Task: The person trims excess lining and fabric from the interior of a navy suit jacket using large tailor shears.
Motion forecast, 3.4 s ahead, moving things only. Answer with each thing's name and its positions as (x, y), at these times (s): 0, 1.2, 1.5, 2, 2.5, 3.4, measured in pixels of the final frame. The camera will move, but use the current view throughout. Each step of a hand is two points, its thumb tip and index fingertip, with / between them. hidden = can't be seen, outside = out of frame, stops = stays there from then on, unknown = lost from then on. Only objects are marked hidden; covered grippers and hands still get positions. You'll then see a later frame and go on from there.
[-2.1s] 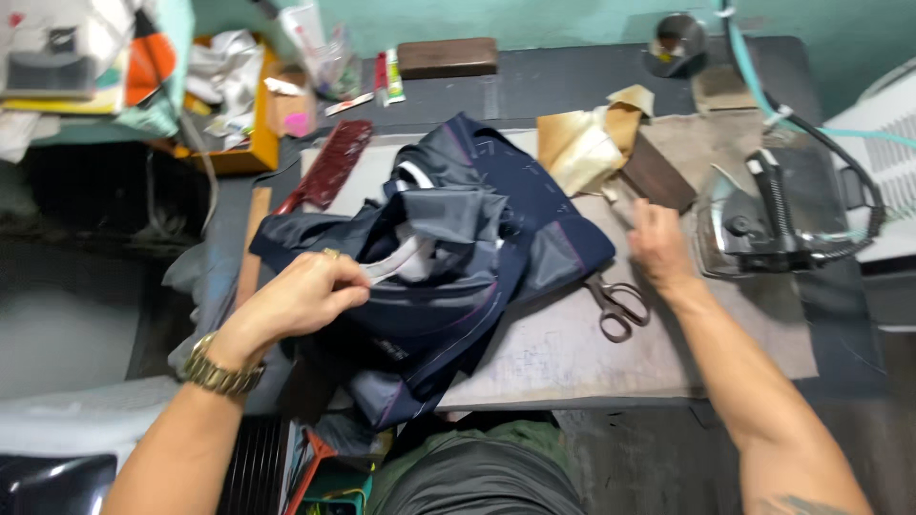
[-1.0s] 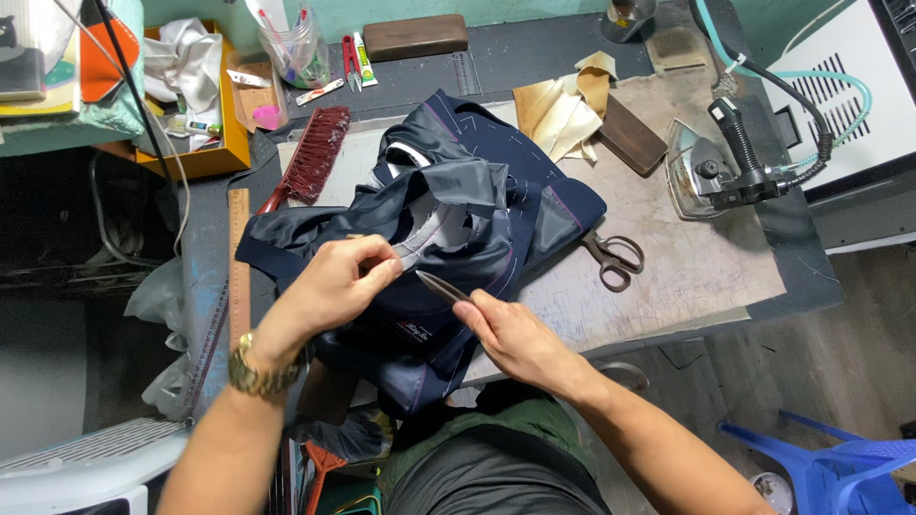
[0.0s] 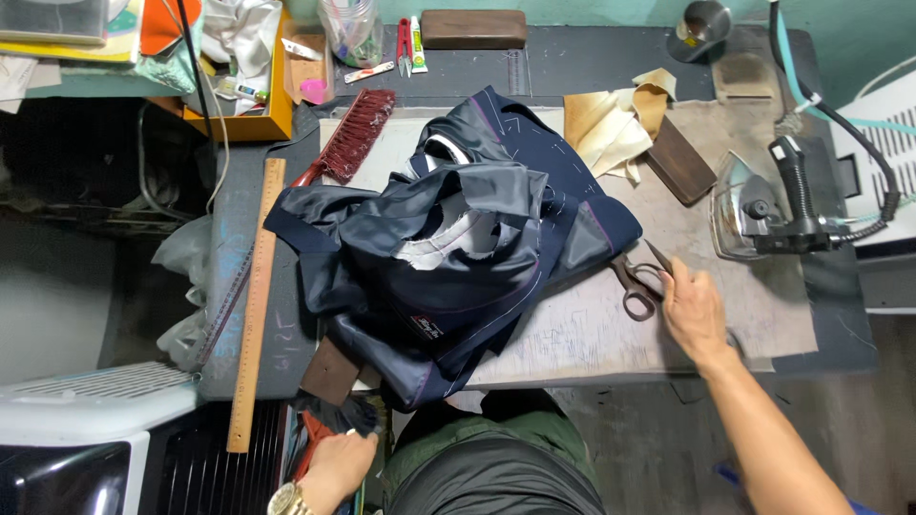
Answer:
navy suit jacket: (455, 243) (478, 231) stops
large dark tailor shears: (690, 298) (496, 273) (497, 280) (499, 285) (491, 286) (485, 300)
left hand: (357, 449)/(367, 447) (383, 247)/(384, 243) (387, 251)/(388, 247) (380, 253)/(380, 253) (380, 257)/(382, 259) (372, 270)/(375, 275)
right hand: (663, 275)/(671, 266) (432, 270)/(449, 291) (435, 274)/(452, 294) (435, 279)/(450, 293) (429, 278)/(445, 295) (422, 297)/(442, 312)

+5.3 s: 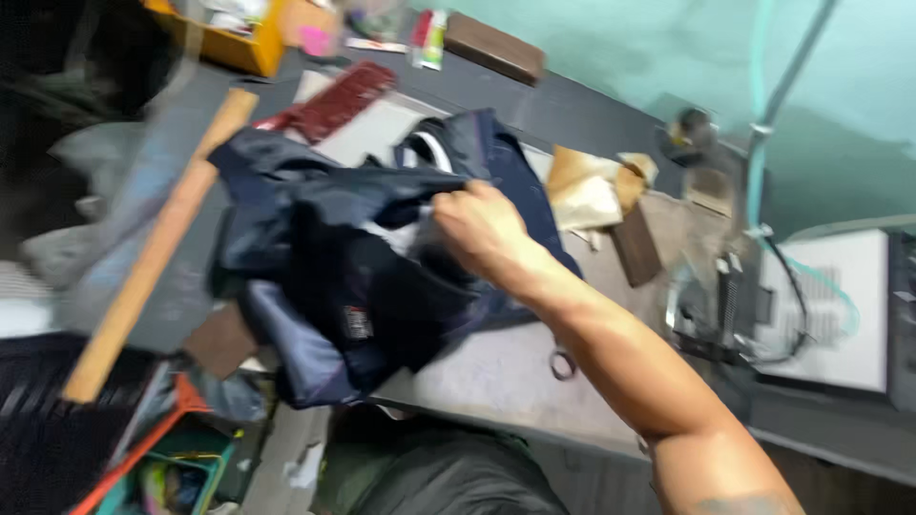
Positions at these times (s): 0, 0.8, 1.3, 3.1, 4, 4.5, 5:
navy suit jacket: (394, 257) (419, 255) (538, 103) (432, 237) (402, 209) (433, 236) (435, 233)
large dark tailor shears: (563, 351) (563, 351) hidden (558, 345) (553, 342) (543, 359) (524, 390)
left hand: (343, 457)/(346, 455) (485, 261)/(464, 283) unknown
right hand: (449, 226)/(448, 222) (510, 191)/(490, 189) (613, 69)/outside (558, 385)/(565, 362) (567, 396)/(566, 376) (530, 432)/(528, 411) (515, 465)/(503, 435)

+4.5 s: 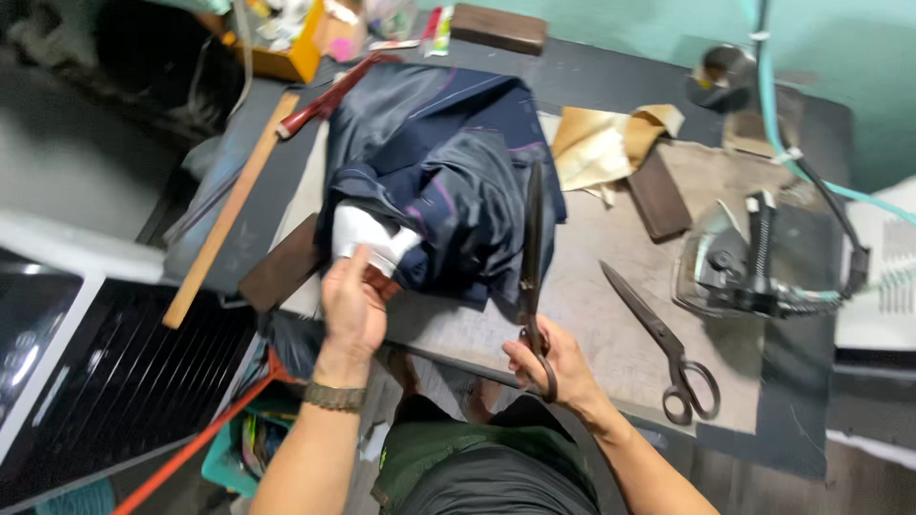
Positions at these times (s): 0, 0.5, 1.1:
large dark tailor shears: (531, 286) (475, 305) (468, 346)
left hand: (362, 242)/(365, 266) (365, 253)/(376, 261) (389, 234)/(407, 243)
right hand: (507, 346)/(510, 331) (477, 363)/(472, 339) (512, 407)/(521, 405)

